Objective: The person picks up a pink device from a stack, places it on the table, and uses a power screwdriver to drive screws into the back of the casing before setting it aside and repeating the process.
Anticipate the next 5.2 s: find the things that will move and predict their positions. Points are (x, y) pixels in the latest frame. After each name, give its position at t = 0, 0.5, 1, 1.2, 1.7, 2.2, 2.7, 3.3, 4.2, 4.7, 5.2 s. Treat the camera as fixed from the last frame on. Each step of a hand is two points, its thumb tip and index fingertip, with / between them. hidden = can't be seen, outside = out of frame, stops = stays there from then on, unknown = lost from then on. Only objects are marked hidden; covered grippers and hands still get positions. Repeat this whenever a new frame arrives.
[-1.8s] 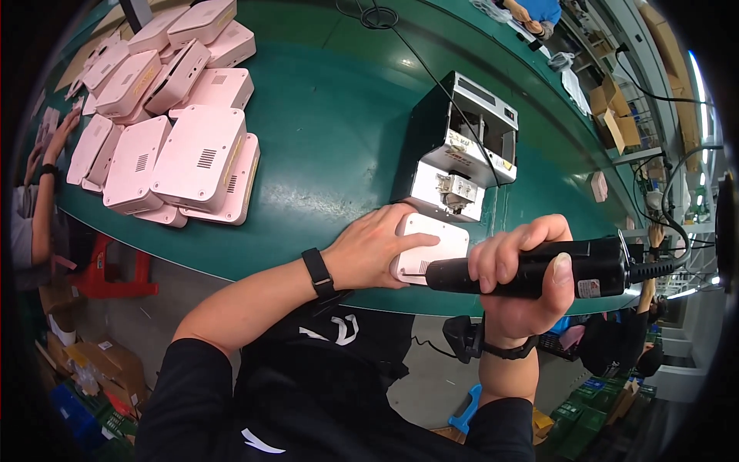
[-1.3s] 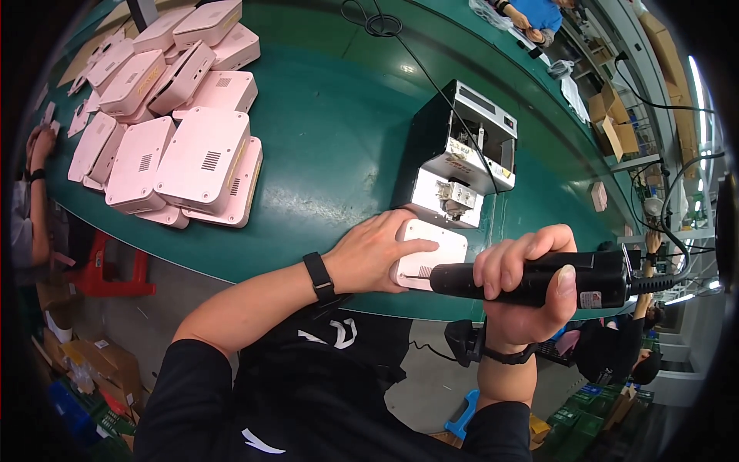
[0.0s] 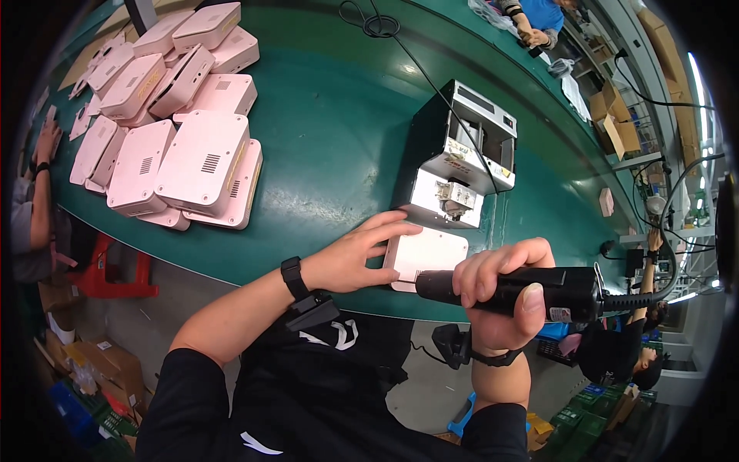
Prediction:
black power screwdriver: (513, 291) (526, 305) (523, 309) (520, 307) (501, 314) (490, 318) (499, 306) (531, 300) (530, 266) (530, 287) (536, 291)
pink plastic device: (427, 258) (427, 257) (427, 256) (426, 256) (427, 257) (430, 256) (415, 265) (354, 132) (431, 58) stops
left hand: (395, 281)/(420, 228) (393, 292)/(424, 236) (400, 293)/(430, 235) (400, 292)/(431, 234) (397, 288)/(429, 232) (401, 287)/(428, 230) (388, 295)/(420, 240) (320, 135)/(347, 148) (193, 231)/(203, 135) (196, 226)/(215, 137) (213, 230)/(221, 148)
right hand: (539, 292)/(510, 264) (561, 313)/(530, 274) (551, 317)/(524, 279) (549, 315)/(521, 276) (500, 327)/(491, 284) (480, 335)/(483, 288) (509, 313)/(494, 277) (535, 282)/(533, 275) (530, 248)/(528, 250) (533, 267)/(532, 266) (532, 282)/(529, 278)

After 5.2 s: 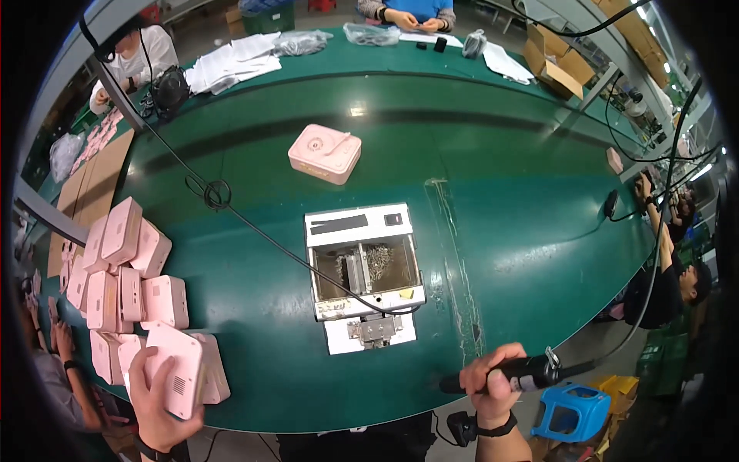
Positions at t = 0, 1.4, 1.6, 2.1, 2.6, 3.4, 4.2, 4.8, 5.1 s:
black power screwdriver: (502, 377) (484, 380) (472, 373) (471, 375) (449, 371) (448, 376) (399, 398) (403, 402) (442, 353)
pink plastic device: (173, 370) (361, 388) (361, 388) (365, 384) (368, 383) (373, 383) (382, 379) (377, 382) (347, 378)
left hand: (202, 412)/(174, 364) (357, 410)/(353, 365) (359, 410)/(354, 365) (363, 404)/(365, 370) unknown
right hand: (491, 374)/(495, 360) (485, 361)/(471, 345) (469, 359)/(459, 345) (471, 353)/(457, 334) (446, 350)/(428, 331) (439, 345)/(429, 332) (392, 395)/(383, 363) (392, 396)/(393, 366) (436, 334)/(425, 309)

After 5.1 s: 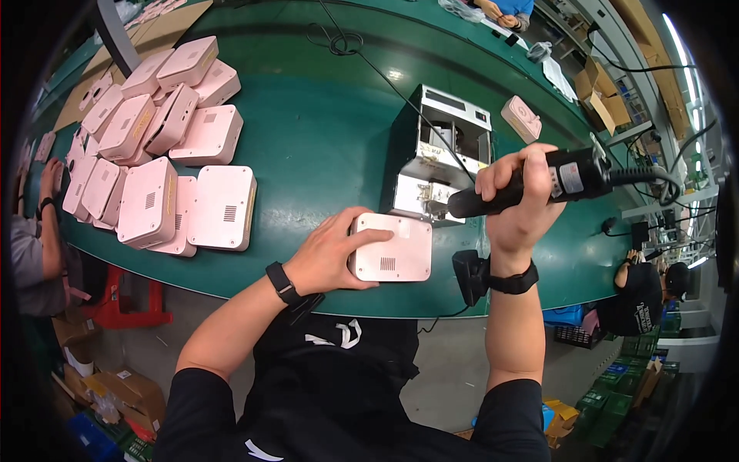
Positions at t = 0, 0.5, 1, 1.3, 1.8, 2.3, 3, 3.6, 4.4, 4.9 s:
black power screwdriver: (531, 185) (528, 270) (515, 259) (544, 199) (517, 271) (510, 271) (492, 284) (517, 221) (517, 247) (469, 277)
left hand: (371, 280)/(390, 236) (369, 279)/(387, 233) (371, 278)/(389, 233) (376, 279)/(395, 234) (375, 277)/(395, 233) (376, 279)/(396, 234) (379, 278)/(397, 235) (389, 283)/(408, 239) stops
right hand: (538, 157)/(523, 151) (541, 254)/(529, 237) (522, 244)/(511, 231) (566, 170)/(545, 160) (557, 265)/(522, 237) (546, 267)/(515, 239) (499, 285)/(492, 254) (553, 195)/(524, 183) (566, 229)/(524, 208) (496, 286)/(478, 248)

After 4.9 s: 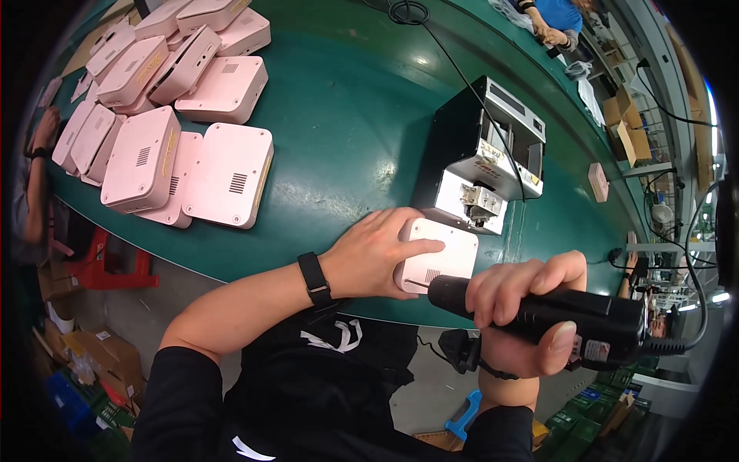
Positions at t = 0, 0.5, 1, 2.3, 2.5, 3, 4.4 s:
black power screwdriver: (540, 315) (521, 332) (541, 334) (550, 321) (552, 319) (597, 292) (572, 257)
pink plastic device: (438, 256) (438, 260) (448, 277) (481, 31) stops
pink plastic device: (230, 174) (230, 174) (230, 174) (231, 166) (232, 172) (385, 264) (422, 265)
left hand: (411, 287)/(442, 245) (411, 286)/(441, 247) (411, 294)/(436, 246) (307, 200)/(302, 134) (274, 228)/(265, 171) (357, 293)/(396, 241) (397, 295)/(424, 242)
right hand: (578, 335)/(547, 281) (522, 350)/(515, 291) (544, 347)/(530, 283) (562, 311)/(562, 304) (565, 310)/(566, 304) (617, 277)/(610, 262) (581, 238)/(571, 230)

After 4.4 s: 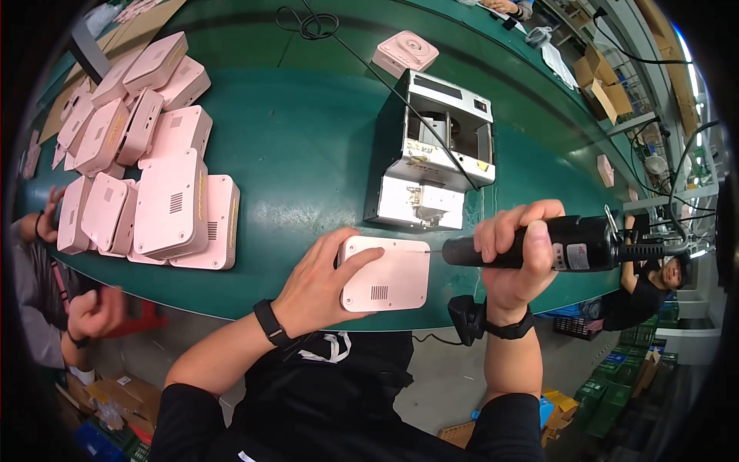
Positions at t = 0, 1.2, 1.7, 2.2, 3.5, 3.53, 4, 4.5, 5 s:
black power screwdriver: (531, 246) (524, 225) (526, 225) (545, 229) (553, 201) (548, 194) (548, 293) (527, 296) (552, 217)
pink plastic device: (385, 274) (398, 267) (399, 269) (418, 273) (386, 266) stops
left hand: (369, 305)/(381, 251) (374, 295)/(401, 245) (375, 296)/(402, 247) (392, 298)/(420, 251) (366, 293)/(385, 241) stops
right hand: (539, 224)/(528, 216) (534, 201)/(518, 192) (540, 198)/(524, 191) (564, 194)/(544, 177) (571, 169)/(555, 162) (564, 162)/(547, 157) (567, 278)/(552, 260) (537, 286)/(526, 269) (576, 190)/(558, 173)

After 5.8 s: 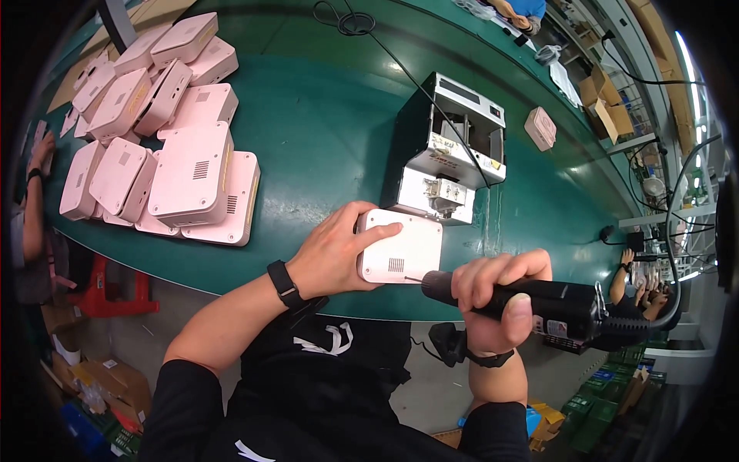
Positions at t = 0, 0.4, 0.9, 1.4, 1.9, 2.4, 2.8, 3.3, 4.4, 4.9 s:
black power screwdriver: (514, 300) (520, 281) (544, 230) (479, 307) (456, 315) (559, 300) (533, 295) (538, 297) (563, 209) (567, 201)
pink plastic device: (401, 247) (400, 246) (397, 247) (391, 245) (385, 246) (331, 276) (340, 144) (423, 27) stops
pink plastic device: (193, 172) (193, 172) (193, 172) (193, 172) (193, 172) (193, 172) (193, 172) (193, 172) (399, 256) (399, 254)
left hand: (378, 278)/(400, 228) (377, 277)/(399, 227) (378, 278)/(399, 229) (378, 276)/(399, 229) (379, 277)/(401, 230) (340, 294)/(337, 236) (312, 155)/(343, 166) (256, 202)/(217, 142) (375, 291)/(399, 240) (375, 286)/(402, 239)
right hand: (521, 302)/(510, 271) (538, 276)/(523, 251) (573, 212)/(549, 195) (477, 328)/(475, 270) (427, 338)/(447, 279) (598, 309)/(577, 278) (546, 278)/(550, 273) (552, 282)/(551, 277) (574, 177)/(561, 170) (589, 166)/(569, 163)

